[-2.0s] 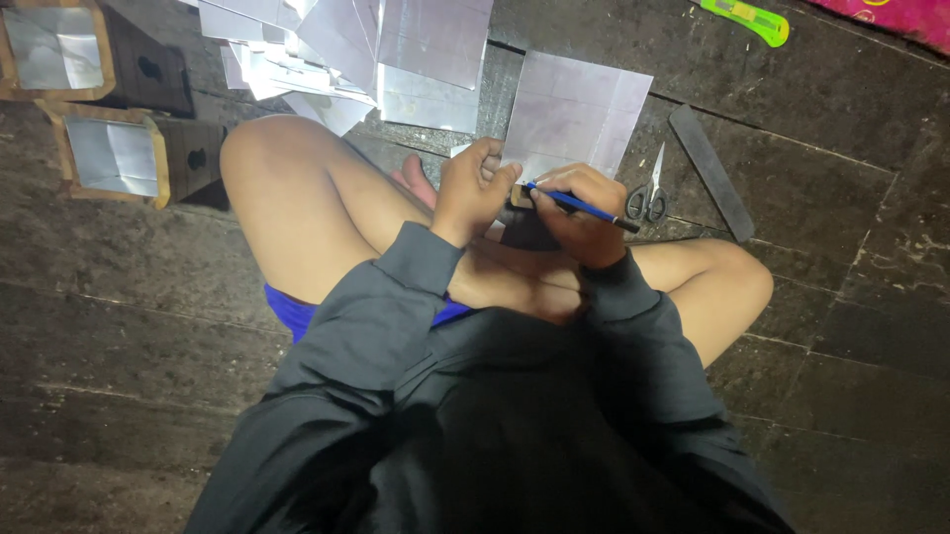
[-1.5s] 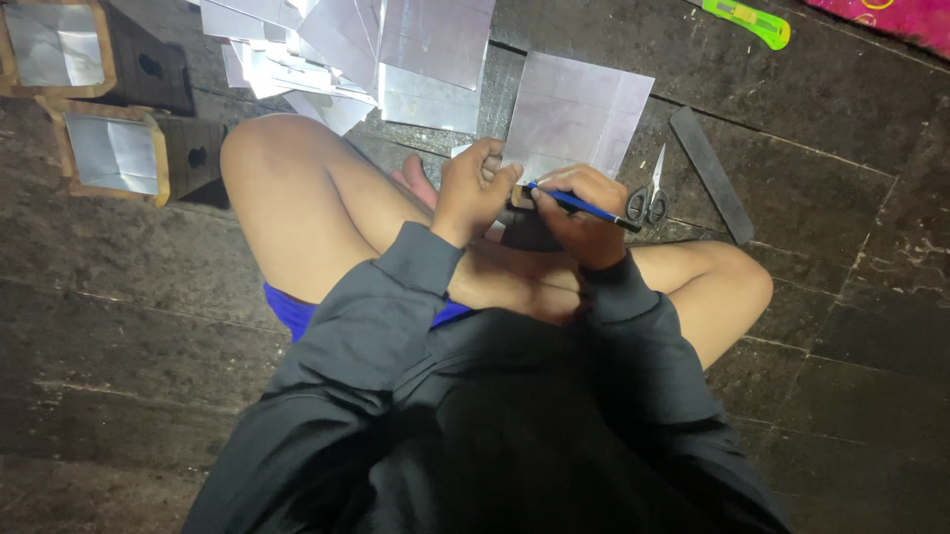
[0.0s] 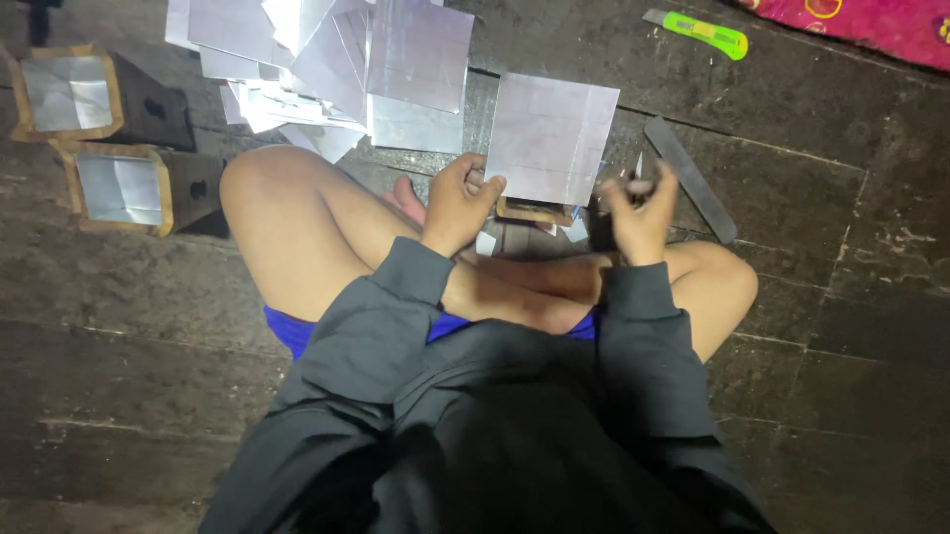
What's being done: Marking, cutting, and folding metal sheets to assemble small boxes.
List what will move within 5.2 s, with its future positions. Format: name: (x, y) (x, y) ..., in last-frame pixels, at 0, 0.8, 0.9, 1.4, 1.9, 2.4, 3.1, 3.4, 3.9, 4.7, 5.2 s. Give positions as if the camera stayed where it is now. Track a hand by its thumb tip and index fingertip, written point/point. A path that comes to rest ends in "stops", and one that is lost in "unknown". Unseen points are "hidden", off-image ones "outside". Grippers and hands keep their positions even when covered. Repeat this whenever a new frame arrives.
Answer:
scored silver metal sheet: (551, 139) (539, 149) (544, 149) (547, 95) (543, 103) (596, 152) (598, 163) (595, 164) (595, 155) (603, 160) (603, 153)
black-handled scissors: (637, 179) (637, 179) (650, 212) (649, 201) (582, 285) (599, 310) (598, 303) (598, 302) (600, 304) (604, 310) (600, 312)
left hand: (495, 176)/(490, 167) (479, 158)/(477, 160) (479, 158)/(475, 165) (496, 162)/(482, 123) (563, 213)/(530, 178) (576, 252)/(564, 228) (578, 255)/(572, 233) (577, 254)/(566, 231) (577, 255)/(566, 239) (579, 264)/(576, 255) (575, 254)/(572, 243)
right hand: (610, 187)/(650, 168) (657, 190)/(676, 196) (638, 225)/(663, 223) (643, 220)/(670, 216) (551, 316)/(557, 300) (564, 353)/(566, 342) (564, 333)/(569, 332) (560, 332)/(572, 336) (566, 330)/(582, 345) (586, 332)/(592, 346) (568, 324)/(573, 340)

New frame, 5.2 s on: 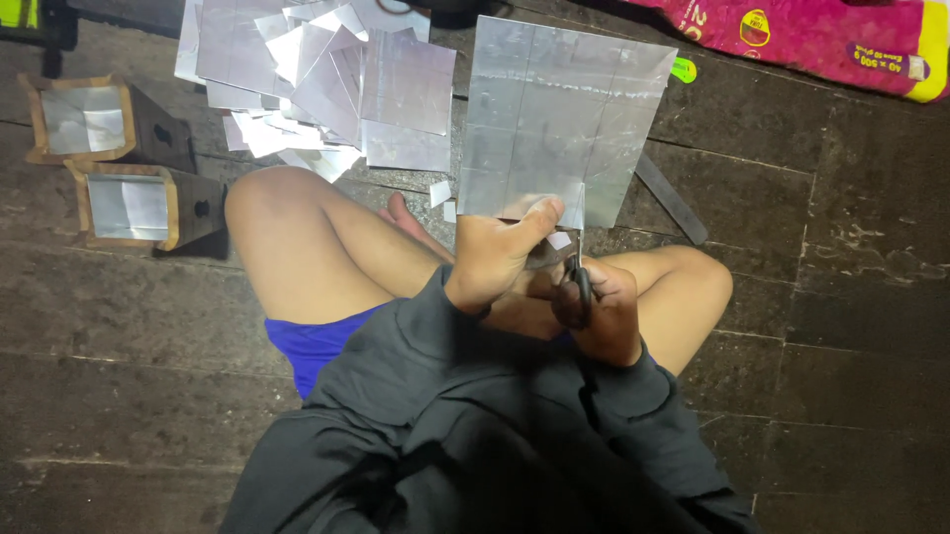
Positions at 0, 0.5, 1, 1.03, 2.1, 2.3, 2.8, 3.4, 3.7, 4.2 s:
scored silver metal sheet: (561, 126) (510, 92) (601, 132) (598, 130) (593, 124) (597, 123) (585, 123) (597, 126) stops
black-handled scissors: (579, 261) (598, 266) (566, 274) (568, 268) (568, 253) (568, 249) (568, 254) (572, 250) (574, 257) (574, 259)
left hand: (550, 215)/(547, 208) (524, 182)/(527, 196) (549, 192)/(553, 170) (546, 189)/(551, 170) (542, 180)/(545, 176) (538, 181)/(542, 176) (543, 180)/(542, 172) (548, 183)/(547, 179) (553, 186)/(551, 181) (555, 192)/(551, 186)
right hand: (552, 282)/(559, 303) (594, 303)/(574, 309) (553, 308)/(552, 312) (556, 306)/(553, 314) (552, 293)/(555, 305) (562, 297)/(553, 305) (553, 289)/(568, 308) (565, 287)/(567, 303) stops

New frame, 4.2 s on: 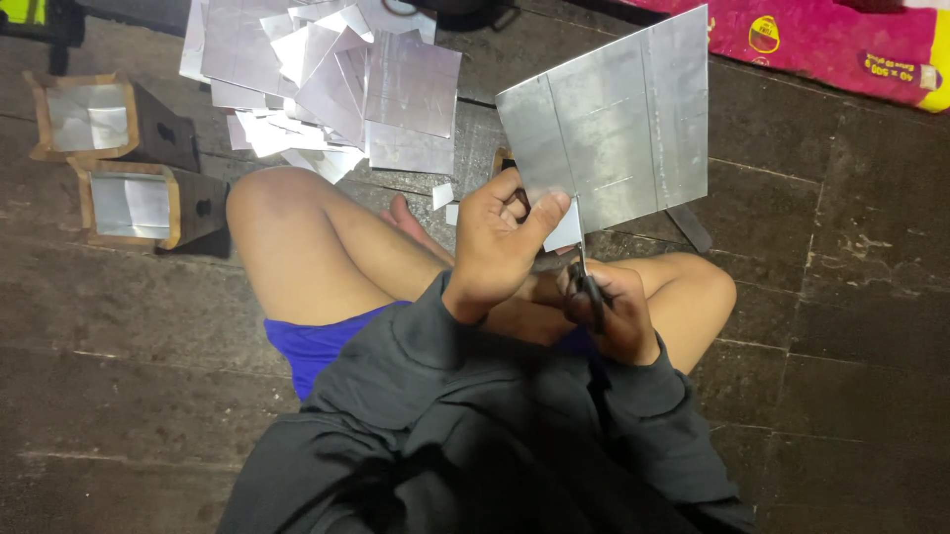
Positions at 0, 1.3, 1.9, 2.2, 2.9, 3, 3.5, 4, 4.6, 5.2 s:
scored silver metal sheet: (613, 131) (620, 137) (614, 138) (562, 112) (561, 124) (558, 125) (555, 125) (556, 125) (569, 132) (571, 118)
black-handled scissors: (582, 263) (582, 265) (572, 264) (598, 256) (585, 254) (584, 253) (581, 251) (583, 252) (589, 248) (594, 244)
left hand: (566, 195)/(562, 188) (568, 198)/(559, 203) (557, 187)/(552, 192) (519, 155)/(505, 136) (548, 195)/(522, 153) (539, 189)/(516, 154) (540, 182)/(511, 144) (539, 184)/(512, 147) (547, 192)/(524, 156) (552, 186)/(527, 148)
right hand: (571, 296)/(575, 315) (569, 301)/(572, 317) (562, 297)/(568, 316) (593, 296)/(585, 299) (575, 299)/(571, 305) (577, 297)/(572, 305) (577, 293)/(566, 303) (567, 289)/(574, 305) (591, 298)/(577, 305) (579, 278)/(577, 286)

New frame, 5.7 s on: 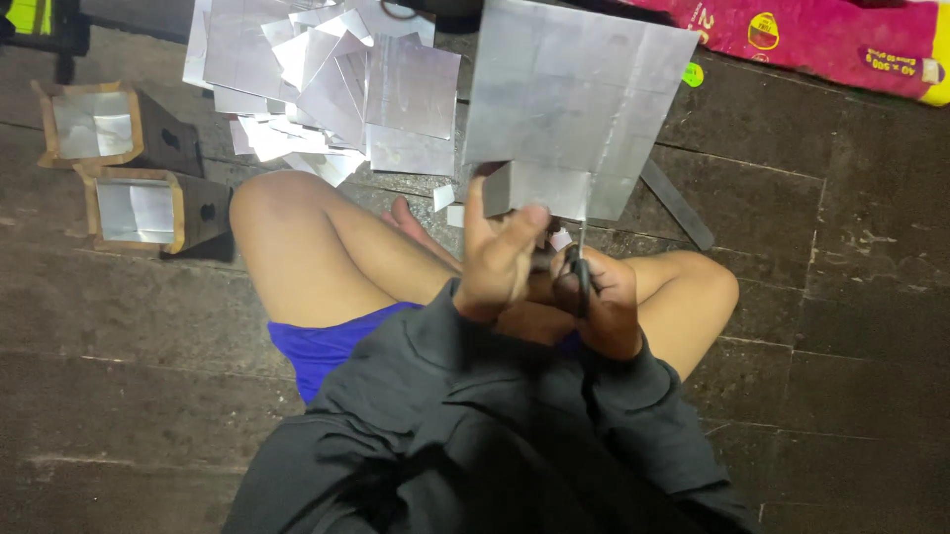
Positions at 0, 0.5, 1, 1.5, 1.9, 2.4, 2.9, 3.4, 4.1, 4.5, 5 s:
scored silver metal sheet: (568, 119) (528, 94) (600, 113) (605, 115) (605, 114) (609, 116) (608, 115) (607, 111) (613, 127) (611, 121) (562, 118)
black-handled scissors: (579, 251) (590, 256) (571, 248) (572, 248) (576, 249) (576, 249) (573, 251) (577, 256) (580, 256) (579, 255) (635, 257)
left hand: (542, 216)/(519, 164) (514, 151)/(509, 145) (548, 182)/(544, 172) (548, 184)/(545, 176) (552, 183)/(546, 178) (554, 185)/(549, 179) (550, 185)/(544, 181) (553, 186)/(548, 180) (557, 191)/(551, 187) (552, 192)/(546, 184) (504, 167)/(497, 153)
right hand: (561, 271)/(560, 288) (586, 287)/(555, 292) (560, 288)/(555, 286) (560, 288)/(556, 292) (575, 290)/(557, 294) (582, 296)/(556, 295) (559, 301)/(558, 302) (561, 292)/(570, 313) (573, 290)/(574, 307) (570, 291)/(571, 305) (630, 281)/(620, 277)

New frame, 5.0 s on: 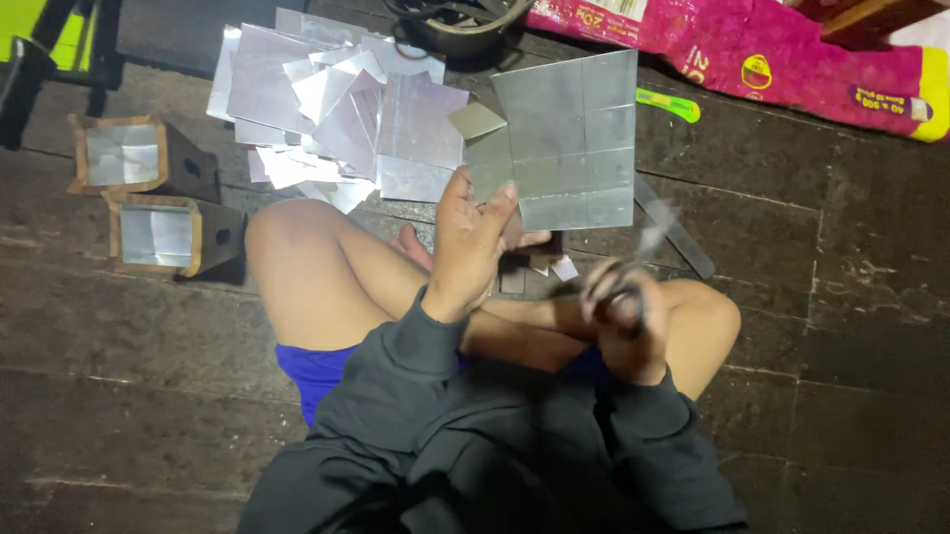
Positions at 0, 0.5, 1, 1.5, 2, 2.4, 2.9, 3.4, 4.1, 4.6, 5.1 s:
scored silver metal sheet: (557, 148) (580, 193) (597, 173) (547, 151) (553, 155) (549, 157) (548, 158) (546, 154) (553, 156) (542, 156) (529, 141)
black-handled scissors: (629, 276) (664, 206) (678, 205) (600, 277) (568, 268) (568, 267) (564, 270) (566, 271) (568, 262) (568, 266) (548, 276)
left hand: (504, 192)/(498, 180) (515, 236)/(508, 187) (563, 268)/(565, 207) (534, 202)/(516, 188) (551, 208)/(530, 200) (546, 207)/(525, 203) (545, 210)/(527, 210) (545, 209)/(526, 206) (552, 210)/(531, 211) (536, 206)/(517, 206) (534, 212)/(521, 196)
right hand: (625, 299)/(615, 295) (609, 236)/(678, 226) (617, 223)/(675, 223) (562, 305)/(572, 303) (563, 299)/(555, 317) (574, 296)/(549, 309) (564, 301)/(555, 315) (555, 302)/(559, 323) (556, 293)/(554, 314) (550, 298)/(552, 315) (547, 288)/(537, 308)

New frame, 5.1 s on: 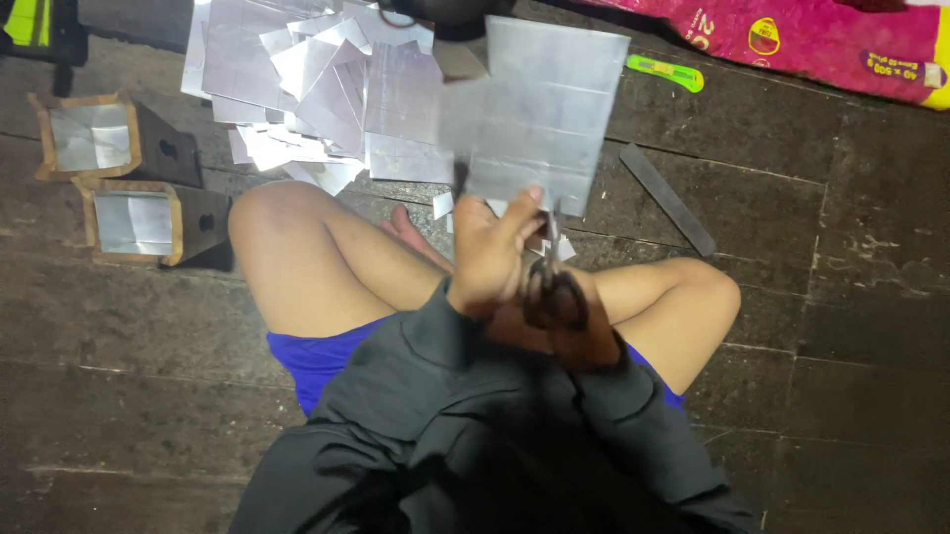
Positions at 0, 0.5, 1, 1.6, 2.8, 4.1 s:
scored silver metal sheet: (534, 116) (579, 135) (588, 146) (581, 141) (588, 145) (599, 153)
right hand: (551, 273)/(540, 294) (570, 287)/(557, 319) (562, 297)/(550, 317) (563, 292)/(546, 308) (557, 296)/(561, 318) (567, 295)/(557, 316)

